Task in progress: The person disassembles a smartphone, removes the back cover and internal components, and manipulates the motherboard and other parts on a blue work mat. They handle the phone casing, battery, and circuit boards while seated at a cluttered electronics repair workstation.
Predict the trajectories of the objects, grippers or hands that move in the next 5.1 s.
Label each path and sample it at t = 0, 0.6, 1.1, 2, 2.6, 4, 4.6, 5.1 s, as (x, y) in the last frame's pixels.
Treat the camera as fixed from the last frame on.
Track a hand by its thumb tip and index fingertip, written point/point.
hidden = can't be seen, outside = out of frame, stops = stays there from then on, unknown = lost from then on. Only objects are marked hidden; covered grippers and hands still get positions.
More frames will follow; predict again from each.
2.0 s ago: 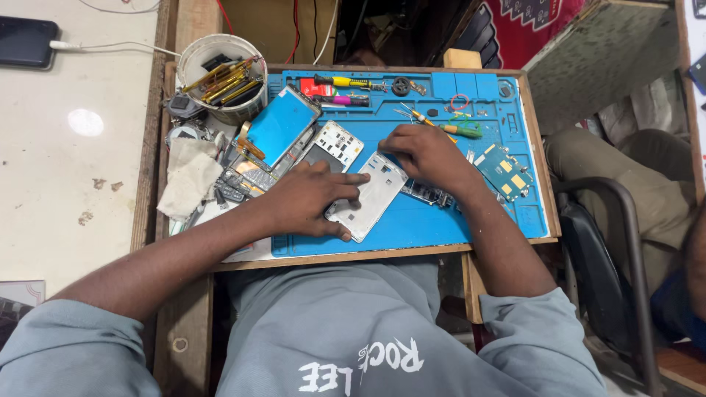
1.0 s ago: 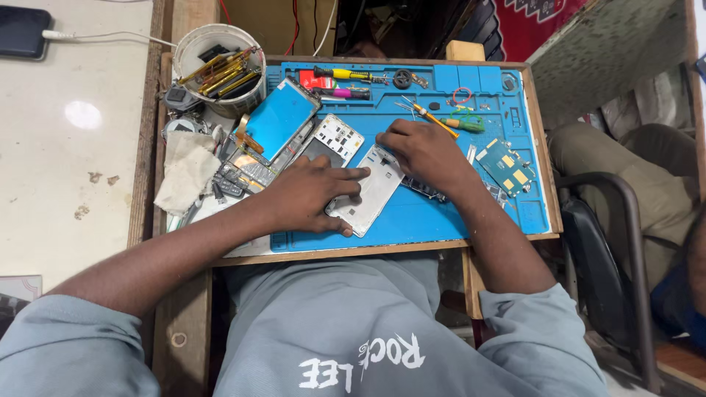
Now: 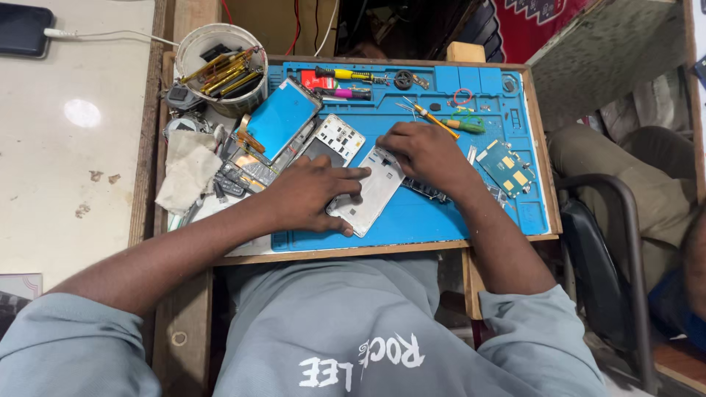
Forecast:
white and silver phone frame: (370, 192) (370, 192) (372, 192) (372, 193) (372, 193) (377, 179) (334, 189) (360, 181)
left hand: (347, 239)/(353, 201) (350, 240)/(355, 202) (348, 240)/(353, 202) (350, 241)/(356, 203) (362, 245)/(363, 195) (362, 201)/(364, 148) (377, 220)/(348, 128) (381, 229)/(374, 143)
right hand: (394, 158)/(381, 145) (396, 159)/(382, 145) (398, 155)/(383, 143) (397, 160)/(385, 148) (392, 155)/(389, 146) (400, 138)/(398, 131) (370, 168)/(367, 160) (403, 171)/(400, 166)

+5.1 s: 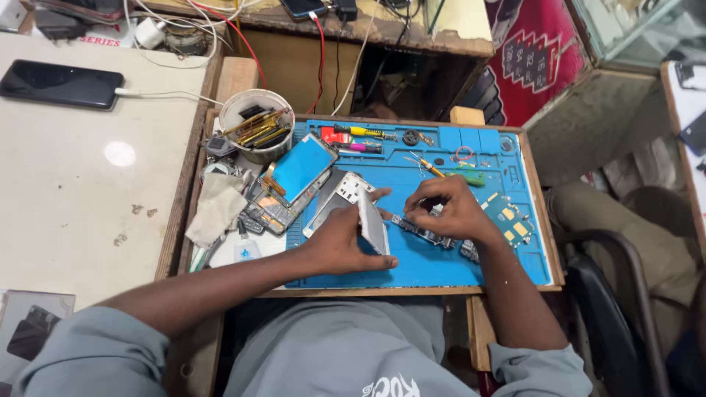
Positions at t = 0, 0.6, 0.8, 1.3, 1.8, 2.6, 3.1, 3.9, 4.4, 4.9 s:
left hand: (392, 268)/(387, 190) (375, 265)/(377, 222) (380, 260)/(380, 206) (381, 260)/(381, 209) (386, 255)/(384, 207) (386, 256)/(381, 213) (385, 254)/(383, 181) (384, 254)/(382, 205) stops
right hand: (413, 216)/(410, 211) (403, 221)/(399, 208) (400, 223)/(390, 210) (392, 230)/(389, 220) (397, 218)/(389, 203) (402, 225)/(393, 213) (405, 228)/(399, 219) (402, 219)/(400, 207) (396, 221)/(412, 211) (389, 215)/(416, 207)

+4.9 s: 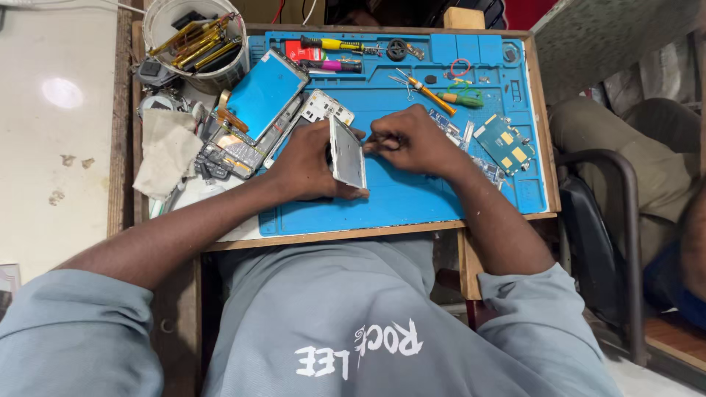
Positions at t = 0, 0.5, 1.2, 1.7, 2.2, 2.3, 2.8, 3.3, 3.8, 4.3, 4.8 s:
right hand: (369, 153)/(400, 143) (373, 153)/(399, 145) (367, 153)/(398, 150) (372, 161)/(398, 153) (382, 168)/(393, 160) (376, 151)/(401, 148) (375, 144)/(366, 124) (371, 156)/(364, 141) (371, 155)/(365, 144) (367, 150)/(362, 134) (376, 157)/(377, 148)

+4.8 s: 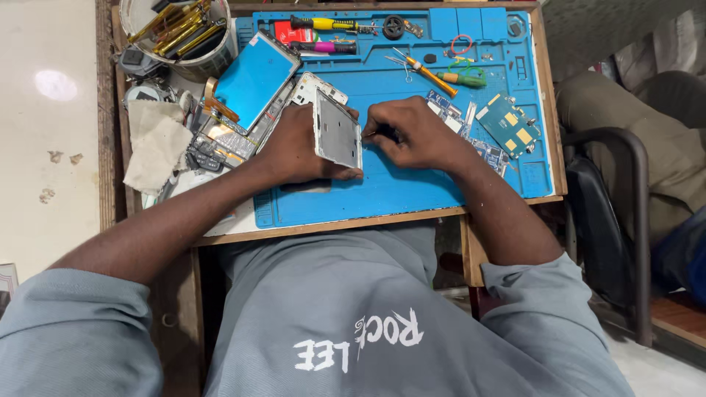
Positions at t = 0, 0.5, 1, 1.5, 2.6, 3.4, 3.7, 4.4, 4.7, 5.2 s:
right hand: (373, 143)/(374, 133) (377, 135)/(373, 126) (377, 142)/(373, 135) (375, 138)/(374, 128) (385, 148)/(373, 138) (383, 155)/(373, 144) (388, 158)/(379, 148) (387, 162)/(370, 149) (384, 150)/(373, 141) (388, 158)/(378, 147)

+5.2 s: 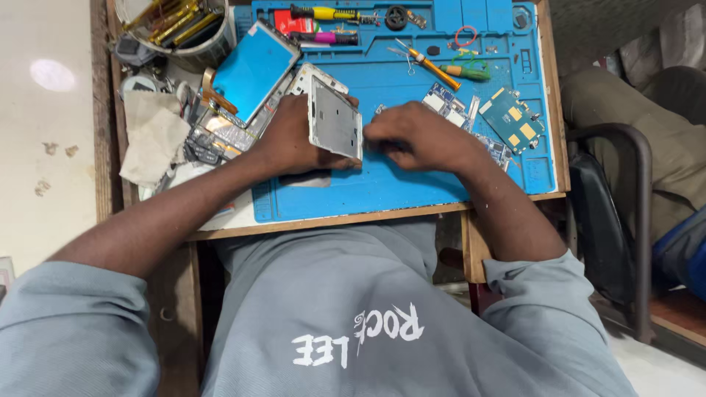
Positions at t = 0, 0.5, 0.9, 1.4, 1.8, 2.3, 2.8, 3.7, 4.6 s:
left hand: (355, 165)/(354, 109) (354, 171)/(352, 110) (352, 159)/(341, 98) (350, 164)/(345, 106) stops
right hand: (390, 153)/(381, 141) (382, 149)/(378, 143) (379, 124)/(379, 116) (374, 146)/(360, 140) (382, 150)/(359, 143) (384, 154)/(360, 149) (374, 154)/(359, 149) (372, 153)/(358, 148) (375, 164)/(360, 158)

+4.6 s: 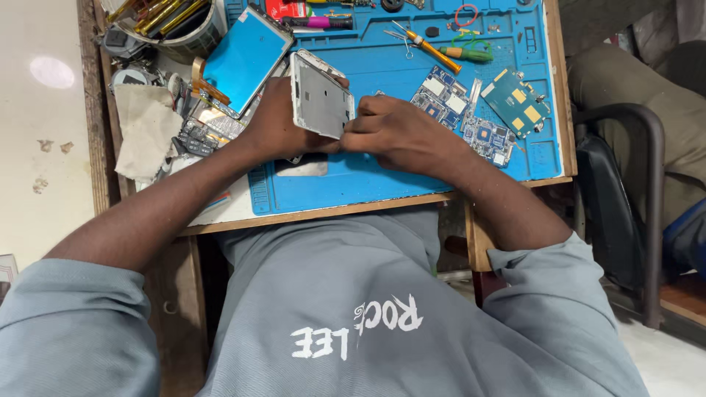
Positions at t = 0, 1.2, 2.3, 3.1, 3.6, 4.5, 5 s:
white and silver phone frame: (322, 97) (330, 109) (333, 112) (319, 145) (374, 127) (370, 145) (369, 137)
opened white phone body with dark battery bay: (296, 94) (296, 94) (296, 94) (296, 94) (296, 94) (297, 152) (282, 163)
left hand: (341, 146)/(342, 90) (354, 159)/(350, 98) (353, 161)/(349, 108) (366, 164)/(350, 95) (325, 131)/(354, 78) (338, 160)/(354, 102) (347, 158)/(342, 77)
right hand: (373, 151)/(357, 145) (376, 111)/(360, 97) (375, 112)/(360, 109) (397, 89)/(390, 77) (401, 83)/(397, 75) (381, 103)/(372, 90) (375, 105)/(372, 95)

